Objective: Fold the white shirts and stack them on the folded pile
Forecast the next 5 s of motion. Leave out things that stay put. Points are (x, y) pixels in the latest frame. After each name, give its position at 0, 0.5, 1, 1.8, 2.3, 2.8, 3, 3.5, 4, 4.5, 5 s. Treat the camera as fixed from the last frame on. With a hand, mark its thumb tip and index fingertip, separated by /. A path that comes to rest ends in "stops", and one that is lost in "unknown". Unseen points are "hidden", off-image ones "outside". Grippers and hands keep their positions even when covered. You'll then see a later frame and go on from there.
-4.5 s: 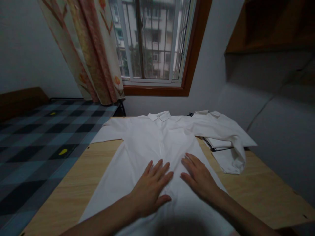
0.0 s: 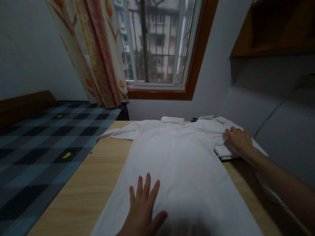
white collared shirt: (172, 170) (169, 170) (167, 167) (167, 166) (169, 157) (174, 160) (168, 161) (164, 166) (162, 167) (164, 165) (168, 164)
left hand: (162, 211)/(157, 182) (140, 178)/(141, 161) (114, 140)/(113, 133) (139, 118)/(139, 117) (137, 131)/(143, 122) (131, 123)/(131, 124) (131, 121)/(131, 121) (123, 124)/(127, 124) (132, 121)/(128, 116) (128, 131)/(128, 129) (133, 128)/(131, 125)
right hand: (230, 137)/(229, 136) (195, 180)/(190, 163) (201, 182)/(199, 176) (195, 176)/(190, 165) (158, 183)/(144, 166) (148, 150)/(156, 142) (128, 159)/(133, 154) (174, 163)/(172, 168) (165, 154)/(166, 151) (171, 170)/(166, 158) (176, 190)/(165, 182)

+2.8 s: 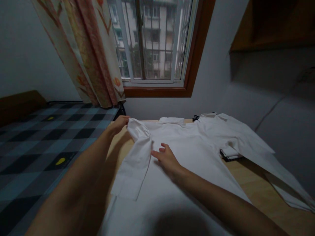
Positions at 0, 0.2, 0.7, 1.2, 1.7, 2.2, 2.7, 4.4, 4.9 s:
white collared shirt: (180, 163) (173, 165) (170, 171) (167, 171) (169, 169) (173, 168) (170, 166) (192, 178) (183, 171)
left hand: (130, 124)/(130, 125) (130, 122)/(129, 122) (121, 125)/(125, 125) (130, 121)/(126, 116) (127, 132)/(126, 130) (132, 129)/(130, 125) (140, 134)/(133, 127) (168, 156)/(185, 166) (177, 226)/(195, 194)
right hand: (151, 153)/(158, 144) (129, 165)/(134, 158) (183, 170)/(181, 175) (170, 157)/(170, 154) (179, 176)/(171, 161) (184, 196)/(171, 188) (169, 174)/(171, 165) (214, 150)/(209, 145) (192, 138)/(187, 139)

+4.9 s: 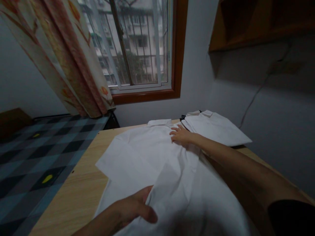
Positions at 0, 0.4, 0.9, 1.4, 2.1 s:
white collared shirt: (165, 172) (164, 165) (165, 168) (166, 170) (168, 171)
left hand: (151, 225)/(173, 192) (164, 200)/(171, 187) unknown
right hand: (178, 139)/(173, 139) (191, 117)/(190, 117) (199, 149)/(193, 138) (211, 134)/(211, 130) (184, 149)/(184, 137)

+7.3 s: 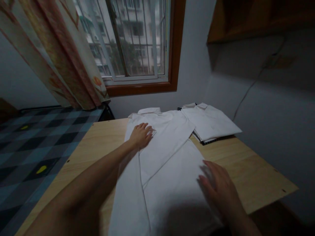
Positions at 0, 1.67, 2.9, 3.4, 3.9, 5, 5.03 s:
white collared shirt: (165, 164) (151, 155) (150, 162) (153, 166) (158, 172) (157, 153) (157, 153)
left hand: (152, 133)/(153, 127) (153, 125)/(153, 119) (159, 144)/(160, 134) unknown
right hand: (199, 180)/(199, 167) (159, 188)/(154, 179) unknown

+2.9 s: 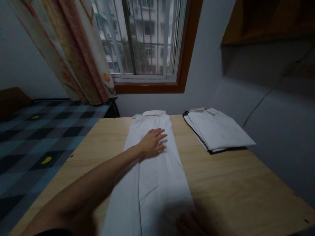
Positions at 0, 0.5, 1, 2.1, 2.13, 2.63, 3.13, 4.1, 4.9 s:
white collared shirt: (154, 167) (157, 173) (162, 181) (160, 156) (160, 156) (160, 156) (160, 156) (173, 142) (155, 155)

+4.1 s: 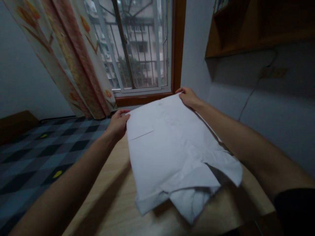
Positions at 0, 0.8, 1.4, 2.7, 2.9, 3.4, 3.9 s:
white collared shirt: (172, 144) (158, 158) (158, 170) (159, 177) stops
right hand: (180, 96)/(177, 95) (192, 183)/(190, 174) (172, 176)/(169, 164) (163, 151)/(166, 139) (176, 150)/(177, 139) (172, 163)/(175, 149) (189, 171)/(187, 161)

